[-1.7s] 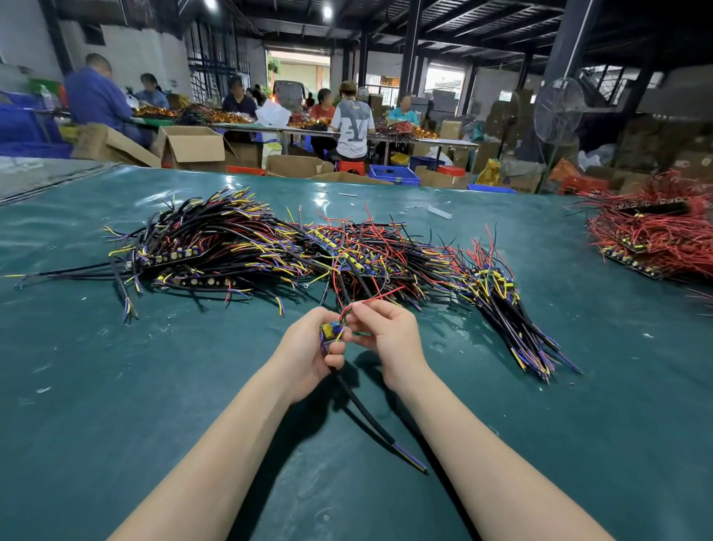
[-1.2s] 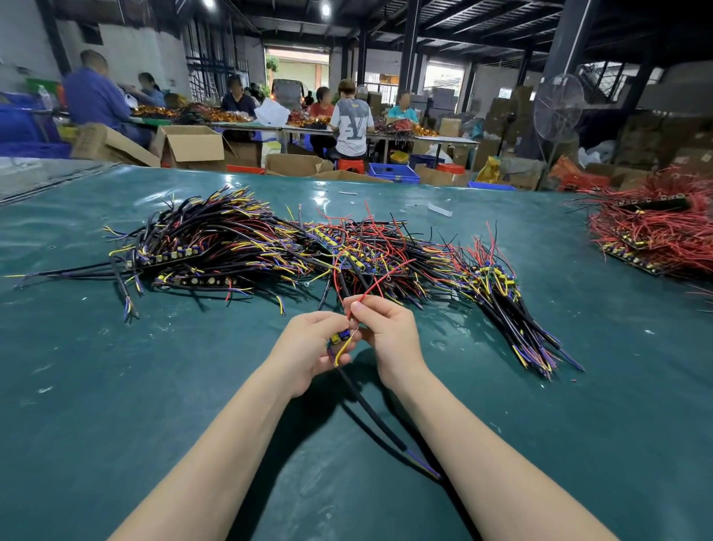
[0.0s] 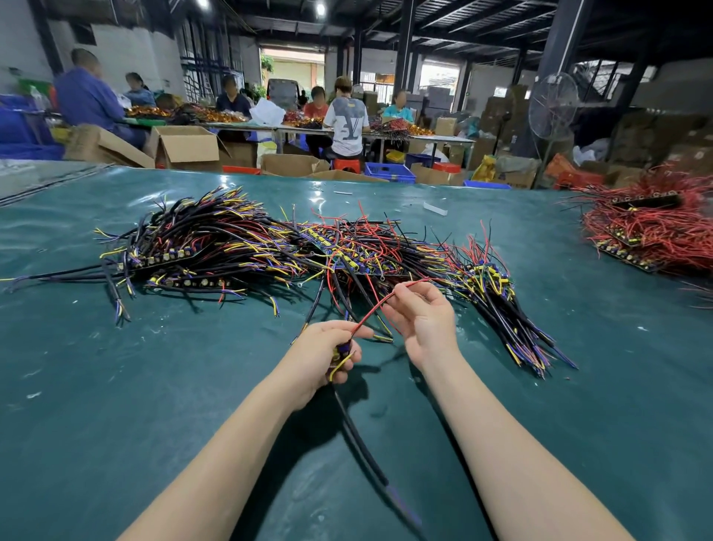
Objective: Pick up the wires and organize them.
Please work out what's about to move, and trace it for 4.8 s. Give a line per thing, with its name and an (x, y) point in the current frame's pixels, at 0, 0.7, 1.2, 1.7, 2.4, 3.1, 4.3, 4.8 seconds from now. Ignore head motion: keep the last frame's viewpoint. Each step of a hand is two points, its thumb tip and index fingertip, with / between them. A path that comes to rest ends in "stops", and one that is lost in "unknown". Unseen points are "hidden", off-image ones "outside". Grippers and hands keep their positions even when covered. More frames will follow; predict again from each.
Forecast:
small circuit board with red and black wires: (342, 352) (351, 357) (340, 335) (336, 329) (344, 340) (342, 350) (352, 362) (344, 358)
left hand: (348, 336)/(374, 335) (354, 343)/(371, 346) (345, 317)/(347, 319) (336, 312)/(348, 316) (344, 325)/(351, 325) (359, 326)/(369, 332) (354, 342)/(380, 342) (355, 336)/(372, 339)
right hand: (392, 286)/(403, 288) (414, 282)/(420, 281) (358, 297)/(343, 302) (339, 312)/(328, 308) (344, 312)/(346, 311) (361, 299)/(361, 293) (395, 280)/(400, 277) (415, 262)/(396, 276)

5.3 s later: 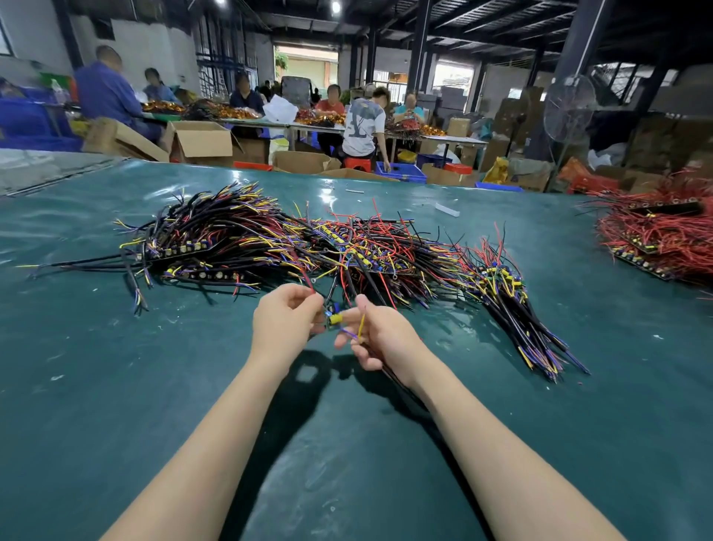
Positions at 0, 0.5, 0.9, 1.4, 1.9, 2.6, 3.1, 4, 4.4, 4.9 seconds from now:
small circuit board with red and black wires: (334, 319) (335, 302) (330, 309) (328, 298) (330, 294) (317, 308) (315, 299) (227, 281) (210, 285) (275, 299)
left hand: (316, 296)/(320, 300) (322, 293)/(310, 295) (330, 302)/(326, 285) (335, 303)/(336, 291) (342, 303)/(350, 285) (315, 300)/(306, 296) (329, 306)/(307, 281) (243, 278)/(210, 264) (224, 276)/(192, 266) (282, 292)/(273, 277)
right hand: (352, 295)/(335, 322) (355, 314)/(350, 309) (357, 321)/(344, 324) (347, 315)/(350, 335) (350, 322)/(347, 331) (340, 324)/(330, 321) (332, 329)/(332, 340) (341, 338)/(340, 350) (340, 344)/(340, 357) (463, 267)/(386, 307)

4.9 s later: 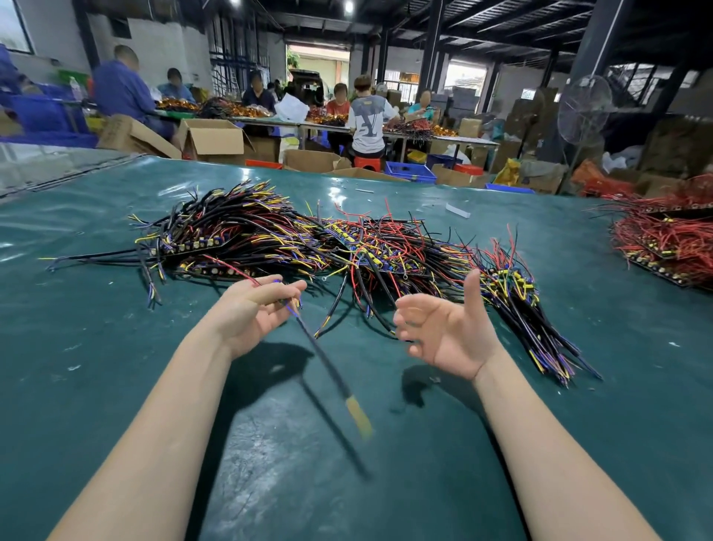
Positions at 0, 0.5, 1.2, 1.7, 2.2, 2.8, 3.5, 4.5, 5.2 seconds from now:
small circuit board with red and black wires: (285, 297) (360, 338) (367, 311) (375, 314) (374, 319) (380, 327) (374, 317) (387, 339) (296, 264)
left hand: (292, 291)/(284, 275) (375, 362)/(376, 326) (355, 319)/(358, 338) (364, 316)/(366, 331) (363, 323)/(371, 338) (369, 333)/(375, 349) (362, 323)/(372, 337) (376, 342)/(378, 360) (304, 269)/(310, 271)
right hand: (474, 269)/(395, 307) (347, 315)/(347, 326) (374, 295)/(372, 294) (387, 293)/(388, 293) (410, 287)/(412, 287) (435, 285)/(442, 284) (491, 285)/(471, 286) (460, 293)/(461, 294) (318, 310)/(325, 341)

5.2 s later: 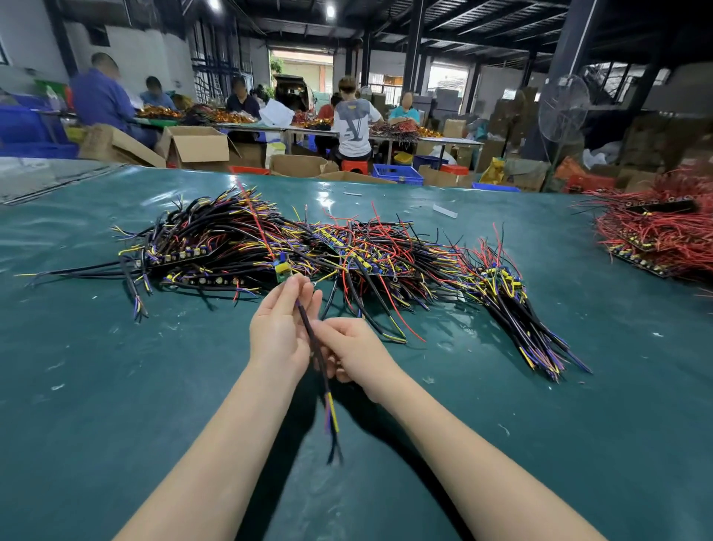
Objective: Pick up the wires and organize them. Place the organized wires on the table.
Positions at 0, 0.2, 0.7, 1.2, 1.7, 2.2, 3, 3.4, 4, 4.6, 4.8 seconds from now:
small circuit board with red and black wires: (285, 271) (303, 272) (216, 282) (239, 278) (366, 281) (365, 298) (482, 238) (520, 287) stops
left hand: (294, 276)/(300, 277) (316, 282)/(319, 285) (236, 278)/(235, 285) (261, 278)/(259, 285) (387, 324)/(380, 293) (367, 319)/(369, 291) (396, 343)/(375, 288) (399, 349)/(394, 301) (384, 347)/(393, 326) (353, 327)/(351, 319) (344, 321)/(343, 315)
right hand: (309, 316)/(317, 348) (317, 309)/(318, 337) (321, 340)/(337, 361) (370, 294)/(380, 314) (366, 289)/(366, 292) (362, 296)/(373, 304) (474, 236)/(480, 239) (508, 271)/(528, 273) (386, 261)/(389, 264) (362, 256)/(364, 257) (365, 270)/(368, 271)

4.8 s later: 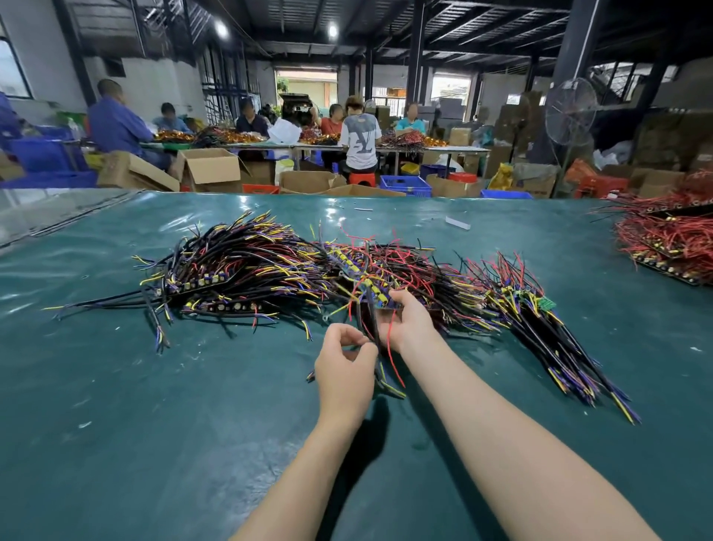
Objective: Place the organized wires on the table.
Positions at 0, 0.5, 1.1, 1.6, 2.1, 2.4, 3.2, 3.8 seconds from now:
long circuit board strip with wire bundle: (384, 279) (386, 273) (390, 255) (336, 206) (263, 252) (247, 288) (240, 286) (241, 284)
circuit board strip with black and red wires: hidden hidden hidden (388, 287) (388, 287) (388, 287) (384, 291) (393, 313)
short circuit board strip with black and red wires: hidden hidden hidden hidden (408, 305) (408, 305) (402, 315) (401, 337)
left hand: (365, 347)/(364, 342) (344, 338)/(343, 332) (348, 343)/(350, 338) (304, 303)/(312, 292) (218, 291)/(214, 294) (244, 314)/(216, 303) (326, 342)/(298, 314) (257, 279)/(326, 306)
right hand: (382, 292)/(386, 293) (382, 265)/(377, 277) (391, 263)/(395, 261) (373, 248)/(367, 245) (299, 287)/(296, 282) (299, 310)/(327, 320) (411, 289)/(411, 297) (422, 314)/(409, 297)

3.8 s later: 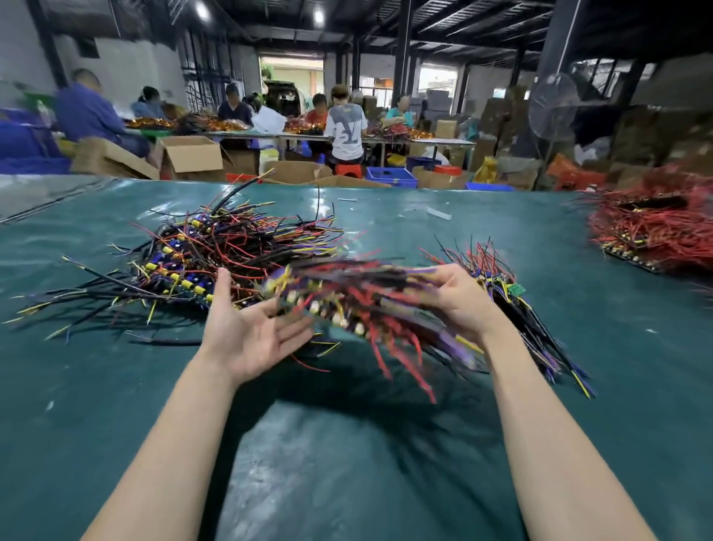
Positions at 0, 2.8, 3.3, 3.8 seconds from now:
circuit board strip with black and red wires: (356, 292) hidden hidden (280, 313)
short circuit board strip with black and red wires: (373, 320) hidden hidden (394, 309)

